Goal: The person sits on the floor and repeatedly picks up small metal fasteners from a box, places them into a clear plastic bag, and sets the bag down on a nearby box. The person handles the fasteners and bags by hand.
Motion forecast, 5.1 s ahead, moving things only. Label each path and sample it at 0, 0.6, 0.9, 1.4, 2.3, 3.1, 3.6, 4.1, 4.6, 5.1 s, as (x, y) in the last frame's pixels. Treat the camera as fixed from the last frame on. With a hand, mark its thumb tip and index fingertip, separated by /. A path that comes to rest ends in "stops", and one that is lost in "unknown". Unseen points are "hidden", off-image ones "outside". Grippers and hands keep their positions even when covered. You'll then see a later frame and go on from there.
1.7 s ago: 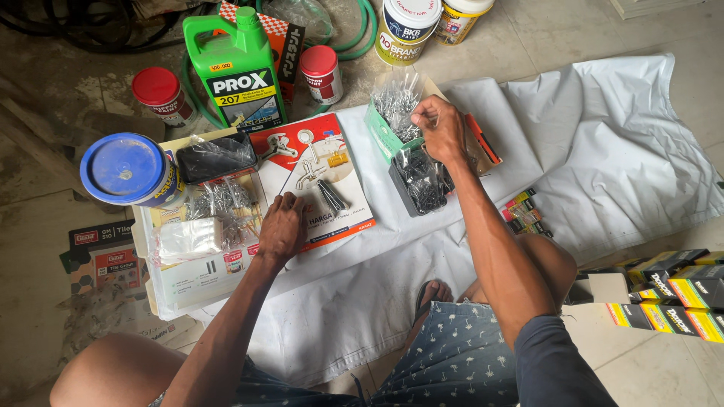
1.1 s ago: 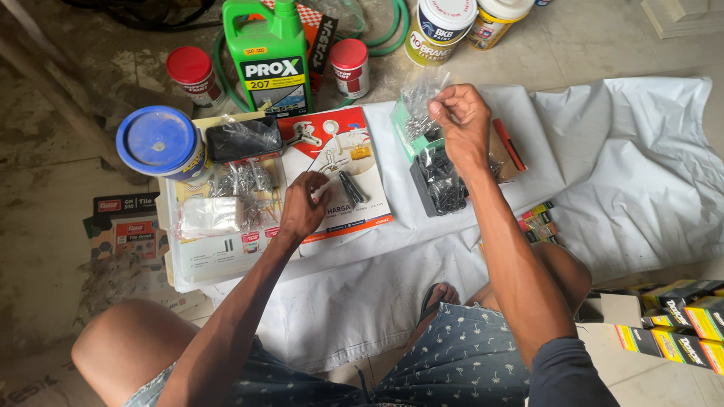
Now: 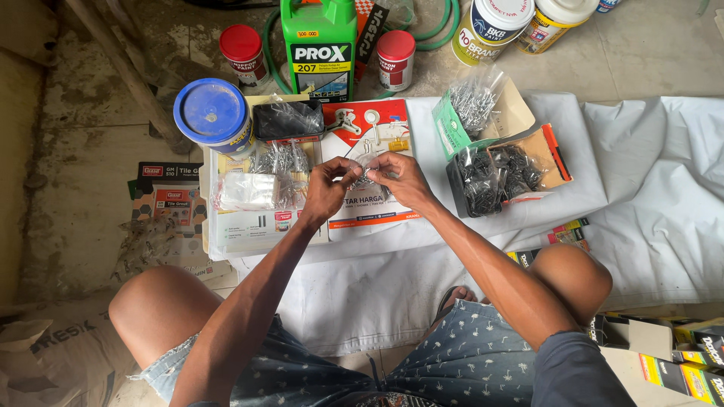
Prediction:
left hand: (362, 170)/(361, 168) (359, 177)/(361, 173) (361, 189)/(360, 168) (362, 184)/(362, 173) (359, 178)/(352, 173) (350, 166)/(348, 167) (345, 164)/(343, 162) (343, 162)/(339, 156) (344, 166)/(342, 161) (344, 167)/(342, 163)

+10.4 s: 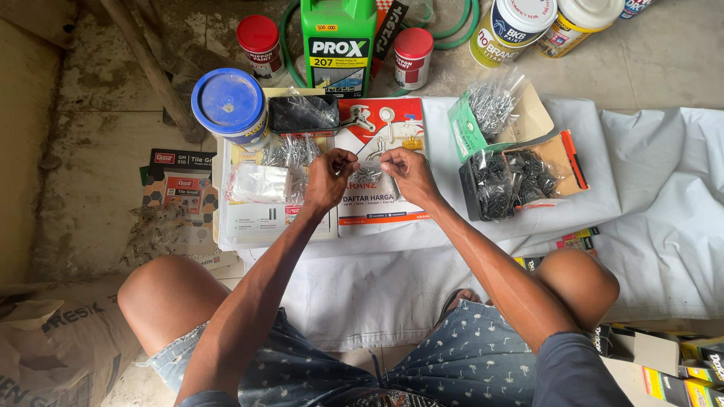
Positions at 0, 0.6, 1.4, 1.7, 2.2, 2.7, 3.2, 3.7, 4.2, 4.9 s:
left hand: (358, 166)/(357, 162) (359, 171)/(358, 168) (363, 173)/(365, 170) (366, 175)/(365, 173) stops
right hand: (381, 164)/(380, 159) (377, 169)/(378, 163) (379, 170)/(379, 170) (377, 172)/(378, 171) (371, 176)/(371, 170) (374, 177)/(373, 174) (376, 178)/(374, 175) (375, 176)/(376, 175) (376, 174)/(376, 178) (392, 165)/(402, 163)

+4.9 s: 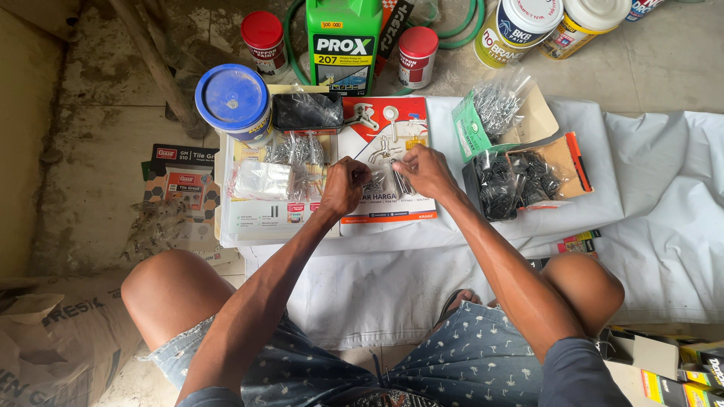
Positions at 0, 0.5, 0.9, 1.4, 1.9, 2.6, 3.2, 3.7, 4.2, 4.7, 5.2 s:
small clear plastic bag of metal fasteners: (376, 181) (376, 182) (375, 181) (372, 182) (371, 184) (373, 183) (374, 183) (372, 182) (363, 180) (299, 151) (311, 151)
small metal stapler: (400, 179) (405, 163) (382, 149) (375, 157) (375, 159) (376, 159) (378, 157) (377, 154) (400, 169) (402, 182) (404, 183)
left hand: (369, 175)/(369, 175) (369, 175)/(370, 175) (369, 176)/(371, 176) (370, 178)/(371, 175) (368, 178)/(370, 174) (369, 178)/(370, 174) (368, 178)/(370, 175) (367, 176)/(369, 173) (359, 175)/(357, 174) (323, 150)/(324, 153) (354, 174)/(359, 159)
right hand: (396, 164)/(405, 162) (396, 176)/(395, 167) (376, 165)/(378, 152) (370, 171)/(371, 159) (370, 171)/(371, 162) (374, 172)/(373, 163) (373, 169)/(373, 164) (371, 167)/(373, 155) (397, 186)/(407, 174) (403, 195)/(409, 181) (404, 196)/(411, 177)

